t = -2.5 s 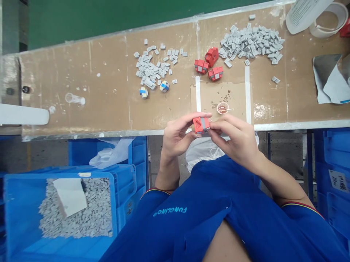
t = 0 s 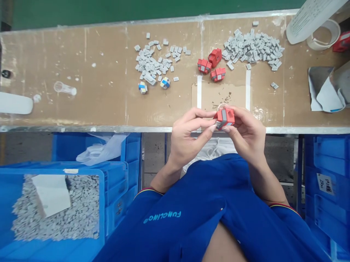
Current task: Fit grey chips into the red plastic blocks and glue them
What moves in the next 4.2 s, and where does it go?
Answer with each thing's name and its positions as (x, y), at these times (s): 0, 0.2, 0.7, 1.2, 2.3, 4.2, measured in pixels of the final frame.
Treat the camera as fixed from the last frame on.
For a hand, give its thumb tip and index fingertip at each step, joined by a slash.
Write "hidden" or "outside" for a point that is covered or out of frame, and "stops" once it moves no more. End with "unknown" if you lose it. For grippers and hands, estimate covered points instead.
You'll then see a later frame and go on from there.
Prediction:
red plastic block: (225, 117) (224, 117) (224, 118) (225, 117) (229, 124) hidden
red plastic block: (205, 66) (205, 66) (205, 66) (205, 66) (205, 66) (198, 99)
left hand: (217, 128)/(223, 125) (218, 128)/(222, 126) (218, 128)/(222, 127) (220, 124)/(222, 123) (229, 135)/(234, 114) (204, 104)/(201, 90)
right hand: (222, 129)/(221, 109) (221, 129)/(220, 108) (221, 129)/(218, 112) (223, 122)/(219, 110) (229, 132)/(224, 114) unknown

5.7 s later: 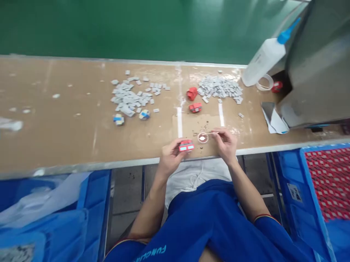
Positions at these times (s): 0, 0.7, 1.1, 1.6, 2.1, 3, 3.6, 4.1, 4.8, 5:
red plastic block: (186, 146) (185, 148) (184, 147) (183, 146) (179, 148) (180, 161) (186, 158) (185, 157) (185, 159) (184, 160)
thin glue applicator stick: (210, 133) (199, 141) (191, 142) (205, 136) (206, 139) stops
left hand: (191, 150)/(187, 140) (191, 151)/(190, 142) (192, 150)/(191, 142) (192, 151)/(190, 141) (188, 151)/(186, 136) (192, 163)/(191, 146) (193, 157)/(193, 146) (198, 169)/(190, 139) (197, 166)/(195, 147) (196, 168)/(194, 147)
right hand: (212, 132)/(210, 133) (205, 141)/(205, 140) (196, 144)/(193, 143) (209, 137)/(207, 138) (220, 102)/(219, 101) (194, 152)/(193, 155) (198, 155)/(193, 161) (198, 155)/(194, 155) (197, 157)/(195, 160) (196, 158)/(193, 161)

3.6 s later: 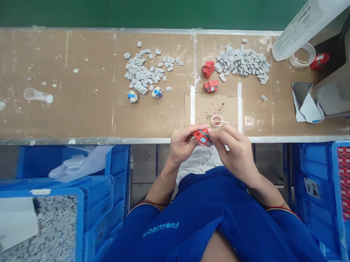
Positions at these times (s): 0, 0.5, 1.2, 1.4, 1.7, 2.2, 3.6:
red plastic block: (202, 137) (203, 134) (203, 137) (203, 137) (204, 137) (203, 133) (195, 132)
left hand: (207, 139)/(207, 128) (213, 152)/(206, 118) (211, 148)/(212, 128) (210, 150)/(210, 128) (210, 148)/(211, 127) (209, 144)/(210, 128) (193, 142)/(195, 125)
right hand: (213, 138)/(207, 143) (213, 137)/(209, 136) (212, 139)/(210, 142) (211, 140)/(208, 142) (211, 141)/(208, 143) (210, 138)/(209, 143) (197, 145)/(201, 126)

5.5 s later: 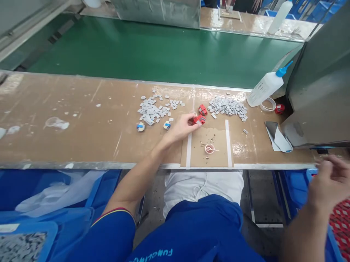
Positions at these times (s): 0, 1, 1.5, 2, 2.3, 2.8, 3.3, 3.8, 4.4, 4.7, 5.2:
red plastic block: (199, 120) (192, 154) (194, 155) (194, 156) (194, 156) (192, 156) (189, 158) (189, 164) (194, 165) (196, 163) (195, 160)
thin glue applicator stick: (214, 150) (211, 146) (217, 147) (201, 153) (201, 153) (211, 149) stops
left hand: (201, 125)/(200, 123) (198, 161)/(196, 145) (199, 161)/(197, 151) (200, 161)/(198, 151) (199, 160)/(198, 151) (199, 162)/(197, 151) (197, 163)/(196, 149) (197, 168)/(197, 153) (200, 168)/(200, 156) (199, 167)/(200, 156) (199, 169)/(196, 150)
right hand: (310, 159)/(309, 153) (214, 146)/(214, 147) (221, 146)/(224, 147) (204, 155)/(204, 155) (203, 155)/(204, 155) (212, 150)/(211, 145) (217, 118)/(214, 118) (200, 162)/(198, 163) (203, 161)/(204, 169) (204, 165)/(199, 167) (204, 164)/(198, 162)

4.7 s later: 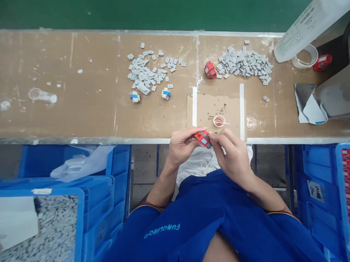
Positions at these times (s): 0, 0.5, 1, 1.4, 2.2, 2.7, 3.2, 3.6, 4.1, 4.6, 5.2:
red plastic block: (203, 138) (202, 134) (202, 139) (200, 138) (196, 140) (194, 137) outside outside hidden hidden hidden
red plastic block: (210, 70) (210, 70) (210, 70) (210, 70) (210, 70) (210, 70) (210, 70) (210, 70) (207, 69) (192, 100) (197, 129)
left hand: (207, 142)/(207, 130) (206, 145)/(202, 122) (208, 148)/(207, 129) (205, 148)/(205, 128) (201, 150)/(202, 129) (194, 146)/(196, 129) (182, 97)/(178, 86) (211, 81)/(209, 66) (207, 76)/(208, 66) (187, 94)/(194, 95) (205, 139)/(202, 115)
right hand: (213, 140)/(207, 143) (212, 138)/(205, 136) (210, 142)/(206, 144) (208, 143)/(203, 144) (203, 145)/(204, 148) (203, 148)/(200, 145) outside outside unknown

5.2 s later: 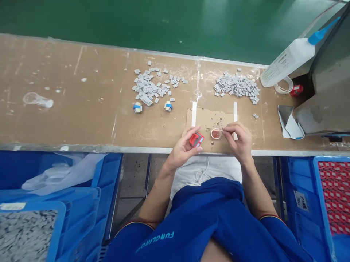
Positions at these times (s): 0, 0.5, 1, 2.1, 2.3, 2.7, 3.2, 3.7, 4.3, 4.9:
red plastic block: (196, 140) (201, 139) (203, 142) (197, 141) (196, 140) (195, 140) (193, 139) (198, 142) (204, 145) (203, 145)
thin glue applicator stick: (221, 130) (224, 132) (210, 137) (220, 133) (220, 133) (220, 133) (220, 133) (220, 133) hidden hidden
small grey chip: hidden hidden hidden hidden hidden hidden hidden (231, 128) (211, 143) hidden
left hand: (204, 149)/(201, 127) (204, 145)/(202, 135) (205, 144)/(205, 137) (201, 145)/(200, 137) (201, 145)/(199, 137) (201, 144)/(199, 137) (196, 143)/(197, 129) (202, 150)/(204, 129) (209, 149)/(210, 132) (207, 146)/(211, 135)
right hand: (223, 131)/(220, 131) (229, 130)/(232, 133) (214, 140)/(216, 139) (223, 131)/(223, 125) (244, 100)/(240, 97) (242, 97)/(241, 98) (239, 120)/(237, 123) (232, 129)/(229, 130) (214, 142)/(212, 145) (214, 143)/(212, 150)

